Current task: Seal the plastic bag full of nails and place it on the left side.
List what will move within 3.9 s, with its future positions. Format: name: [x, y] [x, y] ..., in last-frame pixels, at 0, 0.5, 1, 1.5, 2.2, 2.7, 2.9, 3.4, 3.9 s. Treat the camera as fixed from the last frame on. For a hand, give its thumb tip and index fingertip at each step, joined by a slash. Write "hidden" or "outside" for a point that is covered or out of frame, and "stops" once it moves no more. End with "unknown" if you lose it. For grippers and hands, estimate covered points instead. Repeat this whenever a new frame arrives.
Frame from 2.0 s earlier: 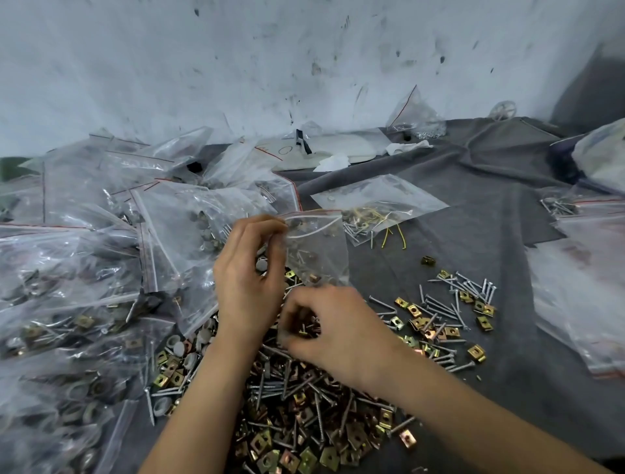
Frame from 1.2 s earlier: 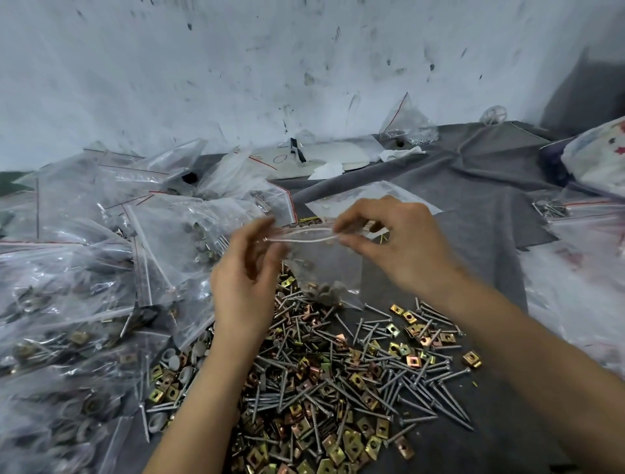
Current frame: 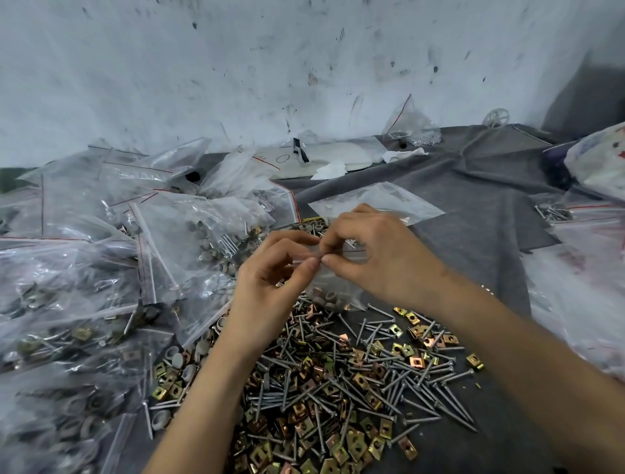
small clear zip bag with hardware: [330, 281] [332, 277] [333, 278] [335, 293] [251, 145] hidden hidden hidden hidden
left hand: [318, 257]/[322, 261] [312, 258]/[311, 262] [319, 262]/[320, 264] [330, 279]/[334, 280] [224, 117]/[229, 127] [326, 213]/[326, 174] [352, 249]/[369, 214] [334, 279]/[353, 254] [337, 273]/[322, 223]
right hand: [315, 259]/[316, 257] [332, 260]/[351, 263] [339, 266]/[366, 272] [338, 282]/[366, 292] [431, 284]/[445, 285] [521, 279]/[537, 275] [519, 276]/[536, 278] [540, 249]/[590, 229] [392, 243]/[390, 228]

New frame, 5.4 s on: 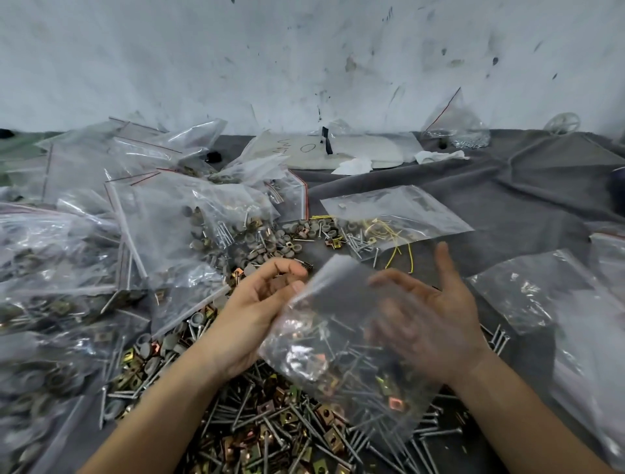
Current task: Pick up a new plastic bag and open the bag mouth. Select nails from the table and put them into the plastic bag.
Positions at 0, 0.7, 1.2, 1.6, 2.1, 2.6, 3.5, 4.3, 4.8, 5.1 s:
clear zip bag with red seal: [344, 352] [365, 390] [375, 376] [372, 379] [375, 384] [386, 376] [277, 218] [329, 287] [342, 291] [343, 274]
left hand: [303, 290]/[309, 282] [326, 314]/[327, 311] [324, 317]/[324, 306] [323, 309]/[322, 308] [324, 303]/[323, 306] [328, 304]/[329, 307] [243, 248]/[248, 244] [337, 325]/[336, 317] [336, 317]/[336, 313] [328, 304]/[329, 300]
right hand: [431, 238]/[364, 277] [354, 313]/[342, 308] [368, 288]/[374, 298] [365, 308]/[355, 306] [372, 301]/[332, 306] [352, 325]/[348, 313] [399, 284]/[395, 284] [352, 278]/[351, 271] unknown

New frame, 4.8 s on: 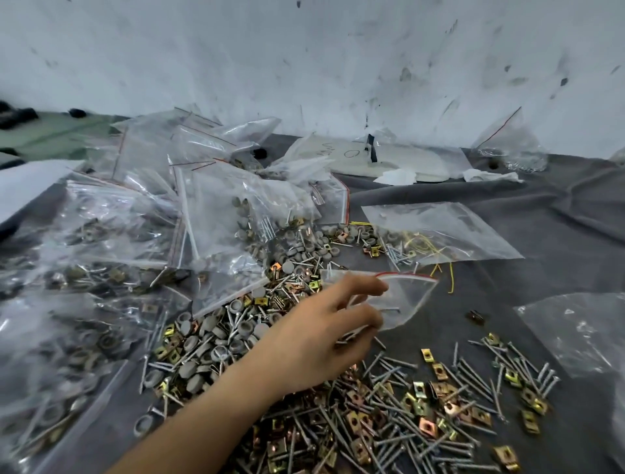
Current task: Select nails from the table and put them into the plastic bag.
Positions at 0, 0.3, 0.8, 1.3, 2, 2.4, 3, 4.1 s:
clear zip bag with red seal: [383, 299] [386, 283] [368, 267] [388, 287] [374, 263] [384, 277] [380, 273] [374, 266]
left hand: [375, 324]/[373, 320] [368, 310]/[368, 307] [353, 294]/[353, 294] [358, 306]/[362, 307] [346, 285]/[351, 285] [352, 299]/[355, 302] [351, 298]/[351, 304] [351, 288]/[349, 299]

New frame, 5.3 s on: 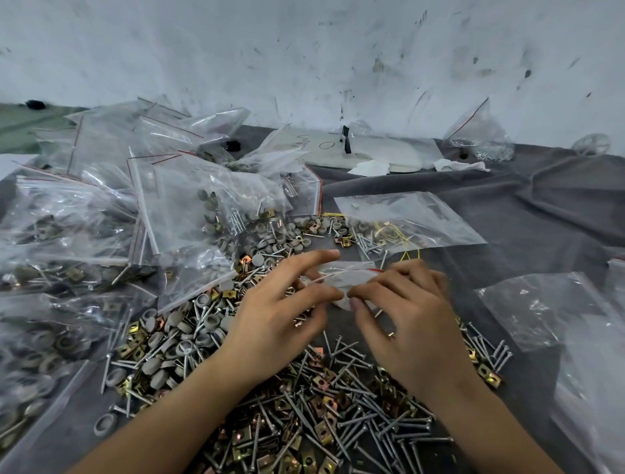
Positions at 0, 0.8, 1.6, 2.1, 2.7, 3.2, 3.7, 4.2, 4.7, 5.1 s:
clear zip bag with red seal: [347, 279] [350, 270] [349, 280] [351, 278] [348, 281] [354, 270] [357, 270] [357, 269] [350, 292] [355, 278]
silver nail: hidden hidden hidden hidden hidden hidden hidden [327, 311] [354, 303] hidden
left hand: [327, 295]/[339, 290] [312, 271]/[317, 265] [329, 290]/[337, 274] [324, 287]/[332, 272] [319, 281]/[326, 269] [313, 276]/[322, 263] [310, 274]/[321, 262] [317, 276]/[321, 274] [336, 297]/[342, 290] [325, 282]/[328, 275]
right hand: [356, 295]/[353, 294] [373, 308]/[373, 304] [363, 287]/[363, 285] [371, 278]/[371, 269] [350, 291]/[355, 290] [370, 278]/[373, 254] [315, 334]/[302, 320] [347, 311]/[338, 307] [370, 287]/[357, 283] [377, 278]/[371, 273]

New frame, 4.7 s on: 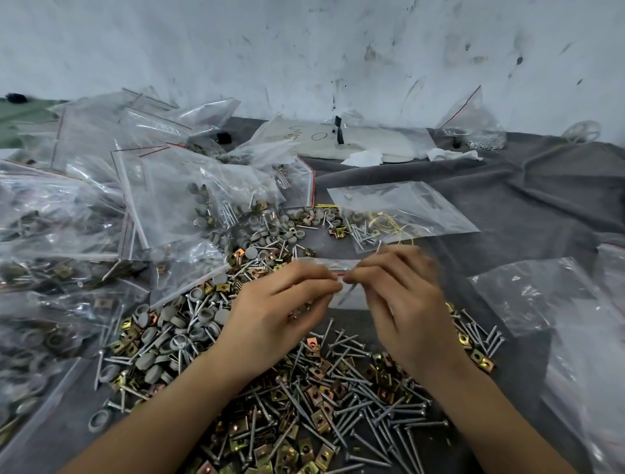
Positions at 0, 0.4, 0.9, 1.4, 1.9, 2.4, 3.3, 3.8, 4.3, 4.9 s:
clear zip bag with red seal: [344, 281] [348, 268] [353, 266] [361, 277] [350, 266] [343, 272] [351, 251] [335, 250] [342, 248] [344, 249]
left hand: [329, 287]/[336, 280] [318, 273]/[321, 265] [310, 267]/[318, 259] [326, 280]/[328, 272] [316, 269]/[316, 266] [325, 276]/[326, 266] [318, 271]/[320, 264] [320, 279]/[321, 270] [303, 262]/[308, 257] [313, 266]/[315, 261]
right hand: [364, 276]/[351, 272] [370, 267]/[364, 262] [307, 338]/[295, 323] [309, 344]/[308, 330] [330, 308]/[332, 298] [361, 265]/[360, 263] [312, 332]/[300, 317] [344, 277]/[344, 262] [382, 293]/[386, 293] [355, 316]/[358, 309]

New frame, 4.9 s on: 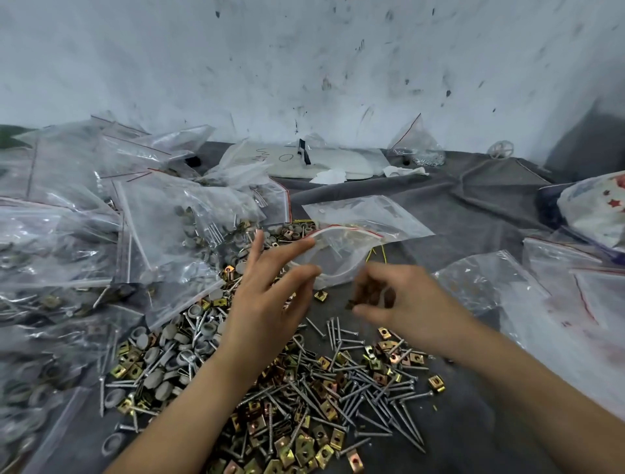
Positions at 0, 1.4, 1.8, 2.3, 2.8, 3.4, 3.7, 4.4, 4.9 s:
clear zip bag with red seal: [337, 254] [366, 300] [366, 292] [366, 287] [361, 274] [362, 277] [361, 275] [331, 256] [314, 255]
left hand: [312, 271]/[314, 266] [331, 307]/[334, 308] [332, 299]/[338, 301] [338, 298]/[341, 297] [330, 287]/[333, 285] [330, 288]/[336, 287] [329, 289]/[333, 286] [304, 263]/[301, 258] [273, 243]/[278, 236]
right hand: [350, 311]/[355, 303] [382, 327]/[369, 302] [388, 306]/[383, 298] [402, 270]/[402, 269] [375, 335]/[373, 326] [367, 347]/[362, 336] [371, 332]/[377, 325] [345, 304]/[339, 302] [246, 304]/[239, 307]

